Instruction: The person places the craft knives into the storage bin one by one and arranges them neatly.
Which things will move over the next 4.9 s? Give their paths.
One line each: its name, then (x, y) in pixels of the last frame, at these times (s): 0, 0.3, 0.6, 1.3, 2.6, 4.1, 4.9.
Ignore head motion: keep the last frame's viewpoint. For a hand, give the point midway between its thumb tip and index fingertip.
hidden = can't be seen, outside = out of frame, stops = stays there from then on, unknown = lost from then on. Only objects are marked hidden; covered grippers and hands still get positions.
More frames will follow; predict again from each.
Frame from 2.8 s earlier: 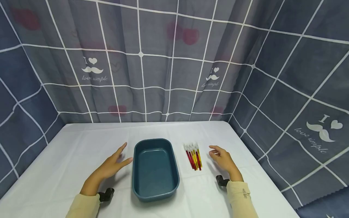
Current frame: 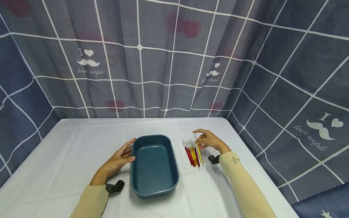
yellow craft knife with clear cap: (198, 149) (196, 151) (191, 152) (181, 150) (164, 151) (143, 158) (142, 165)
right hand: (194, 138) (190, 138) (186, 138) (176, 138) (157, 139) (138, 146) (137, 154)

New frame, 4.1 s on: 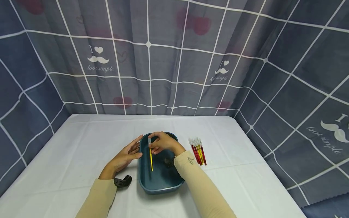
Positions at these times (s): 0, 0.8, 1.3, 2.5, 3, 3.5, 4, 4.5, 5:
yellow craft knife with clear cap: (151, 155) (149, 162) (147, 164) stops
right hand: (145, 143) (144, 150) (143, 153) (149, 146) (158, 143) (164, 141) (177, 137) (185, 135) (193, 135)

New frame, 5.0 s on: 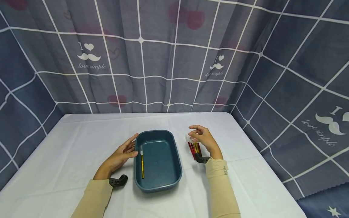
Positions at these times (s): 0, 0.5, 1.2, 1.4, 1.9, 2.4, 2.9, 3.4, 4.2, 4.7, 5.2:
red craft knife with clear cap: (200, 149) (200, 149) (200, 149) (200, 149) (202, 149) (200, 146) (193, 143) (188, 142) (174, 144) (165, 148) (157, 150)
right hand: (189, 132) (194, 135) (197, 141) (198, 142) (200, 144) (198, 140) (191, 134) (186, 131) (171, 134) (161, 137) (154, 140)

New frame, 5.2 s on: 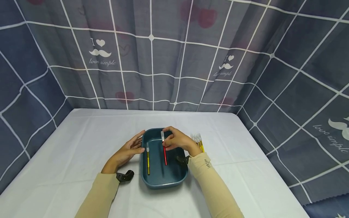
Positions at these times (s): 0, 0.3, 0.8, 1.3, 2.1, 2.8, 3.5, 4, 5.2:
red craft knife with clear cap: (164, 148) (161, 150) (155, 153) (152, 156) stops
right hand: (161, 138) (157, 140) (151, 144) (148, 147) (147, 150) (145, 144) (152, 136) (164, 132) (187, 134)

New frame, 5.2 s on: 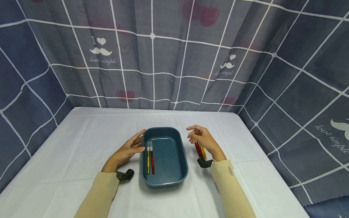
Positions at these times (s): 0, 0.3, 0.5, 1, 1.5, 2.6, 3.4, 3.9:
yellow craft knife with clear cap: (203, 150) (203, 150) (203, 150) (203, 150) (203, 150) (206, 144) (200, 137) (195, 136)
right hand: (187, 133) (193, 133) (197, 133) (200, 135) (201, 141) (204, 141) (198, 133) (193, 131)

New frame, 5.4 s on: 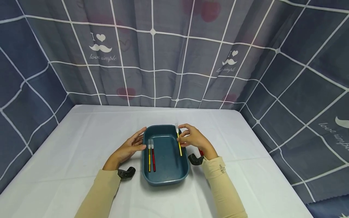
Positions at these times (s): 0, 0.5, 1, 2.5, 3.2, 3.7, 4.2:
yellow craft knife with clear cap: (179, 140) (171, 143) (164, 145) (156, 155) stops
right hand: (176, 135) (168, 137) (161, 140) (152, 149) (153, 145) (152, 140) (156, 138)

